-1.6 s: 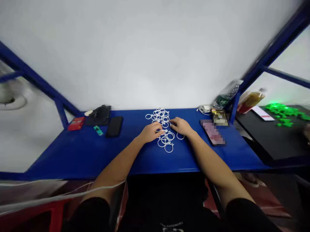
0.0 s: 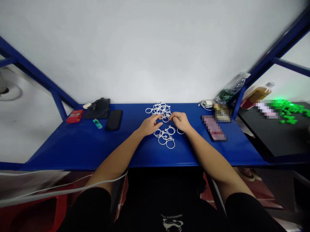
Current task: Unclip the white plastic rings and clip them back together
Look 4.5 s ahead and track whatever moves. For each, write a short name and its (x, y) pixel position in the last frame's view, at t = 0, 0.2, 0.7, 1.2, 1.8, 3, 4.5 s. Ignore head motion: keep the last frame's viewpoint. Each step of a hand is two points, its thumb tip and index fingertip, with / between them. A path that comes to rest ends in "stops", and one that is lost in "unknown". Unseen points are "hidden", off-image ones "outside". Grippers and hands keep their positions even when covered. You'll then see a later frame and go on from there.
white plastic ring: (166, 119) (164, 122) (163, 125) hidden hidden hidden hidden
white plastic ring: hidden (169, 115) (169, 115) (167, 115) (162, 118) (163, 120) (164, 129)
left hand: (161, 123)/(163, 116) (162, 124)/(164, 121) (164, 127)/(163, 127) (163, 124)/(163, 126) (161, 120)/(161, 120) (160, 120)/(161, 119) (165, 128)/(166, 125)
right hand: (173, 118)/(169, 120) (168, 124)/(162, 124) (172, 117)/(168, 113) (170, 118)/(165, 114) (166, 119)/(161, 116) (165, 120)/(162, 119) (172, 119)/(167, 115)

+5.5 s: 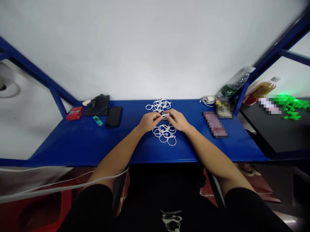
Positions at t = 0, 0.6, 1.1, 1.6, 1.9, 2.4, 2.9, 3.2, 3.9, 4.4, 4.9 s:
white plastic ring: (165, 116) (165, 117) (166, 116) (165, 117) (166, 117) (170, 112) (172, 110) (172, 109) (172, 109) (171, 110) (172, 114)
white plastic ring: hidden hidden hidden hidden hidden (159, 114) (159, 114) (161, 120) (163, 120) stops
right hand: (166, 116)/(163, 113) (169, 117)/(165, 117) (171, 115)/(166, 113) (167, 116)/(164, 116) (168, 118)/(165, 115) (174, 114)/(172, 107) (176, 110)/(173, 106) (166, 120)/(161, 120) (170, 119)/(162, 121) (172, 114)/(171, 106) (172, 115)/(169, 111)

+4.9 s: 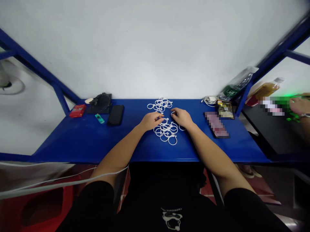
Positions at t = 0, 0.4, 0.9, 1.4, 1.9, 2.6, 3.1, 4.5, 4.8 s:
white plastic ring: (173, 113) (173, 117) (165, 116) (166, 119) (171, 114) (167, 117) (167, 118) hidden hidden
white plastic ring: (150, 106) (150, 106) (150, 106) (150, 106) (150, 106) (150, 106) (150, 106) (154, 110) (156, 110)
left hand: (163, 119)/(164, 117) (163, 119)/(164, 116) (164, 118)/(165, 119) (165, 119)/(164, 120) (161, 115)/(161, 115) (163, 116)/(164, 118) (157, 110)/(157, 106) (152, 109)/(156, 107) (155, 111)/(157, 108)
right hand: (173, 114)/(170, 111) (175, 114)/(173, 113) (166, 118)/(165, 116) (168, 120)/(165, 119) (174, 113)/(169, 112) (170, 115)/(164, 111) (170, 116)/(164, 113) (175, 115)/(172, 118) (175, 114)/(170, 111)

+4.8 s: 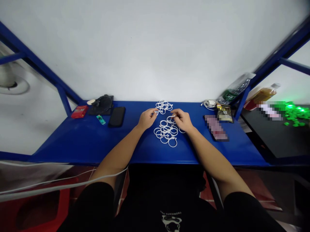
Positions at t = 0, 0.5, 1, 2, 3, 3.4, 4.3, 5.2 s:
white plastic ring: (156, 113) (158, 114) (163, 121) hidden hidden hidden hidden hidden
white plastic ring: hidden hidden hidden hidden (178, 108) (178, 111) (173, 119) (173, 119)
left hand: (155, 113)/(158, 111) (157, 114)/(160, 114) (156, 119)/(160, 121) (160, 118)/(162, 118) (164, 121)/(165, 115) (159, 119)/(161, 116) stops
right hand: (175, 117)/(170, 114) (173, 113)/(170, 112) (170, 115)/(170, 109) (178, 115)/(176, 109) (179, 110)/(175, 109) (181, 112)/(177, 111) (179, 115)/(172, 112) (178, 113)/(176, 113)

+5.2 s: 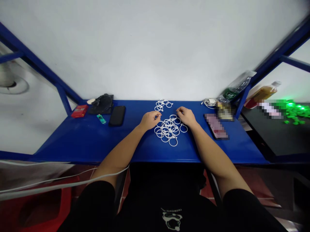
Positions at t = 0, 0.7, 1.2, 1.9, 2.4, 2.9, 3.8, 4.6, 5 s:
white plastic ring: (169, 105) (169, 105) (169, 105) (169, 105) (178, 108) (178, 110) (181, 108) (180, 107) (176, 110)
white plastic ring: hidden hidden hidden hidden (159, 108) (158, 110) (157, 109) (159, 114) (162, 118)
left hand: (159, 117)/(161, 116) (157, 117)/(161, 118) (159, 118)/(164, 115) (161, 115)/(164, 107) (157, 112)/(159, 110) (157, 113)/(158, 107) (157, 111)/(158, 108) (154, 115)/(159, 116) (159, 117)/(164, 117)
right hand: (179, 112)/(176, 111) (180, 111)/(176, 113) (178, 114)/(172, 109) (175, 109)/(168, 105) (180, 109)/(178, 110) (177, 111)/(178, 110) (180, 107)/(178, 106) (182, 110)/(177, 108) (177, 113)/(173, 107)

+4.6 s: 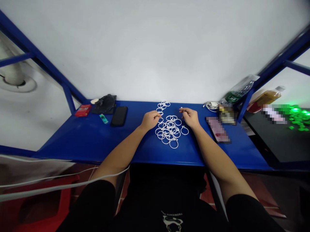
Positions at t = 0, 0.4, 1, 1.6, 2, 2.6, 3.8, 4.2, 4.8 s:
white plastic ring: (159, 110) (159, 110) (159, 114) (158, 117) (157, 113) (156, 109) (156, 108) (160, 118) hidden
white plastic ring: hidden hidden (165, 105) (172, 105) (183, 112) (189, 109) (187, 109) (180, 113) hidden
left hand: (156, 116)/(161, 118) (161, 119)/(166, 119) (160, 114)/(160, 113) (159, 115)/(160, 117) (158, 113)/(159, 112) (156, 113)/(161, 112) (157, 114)/(159, 109) (161, 116)/(162, 113) (165, 121)/(166, 118)
right hand: (183, 112)/(179, 110) (179, 115)/(174, 109) (165, 108)/(162, 105) (171, 110)/(170, 101) (182, 113)/(181, 105) (190, 107)/(190, 103) (192, 107)/(190, 107) (181, 113)/(182, 106) (172, 107)/(169, 101)

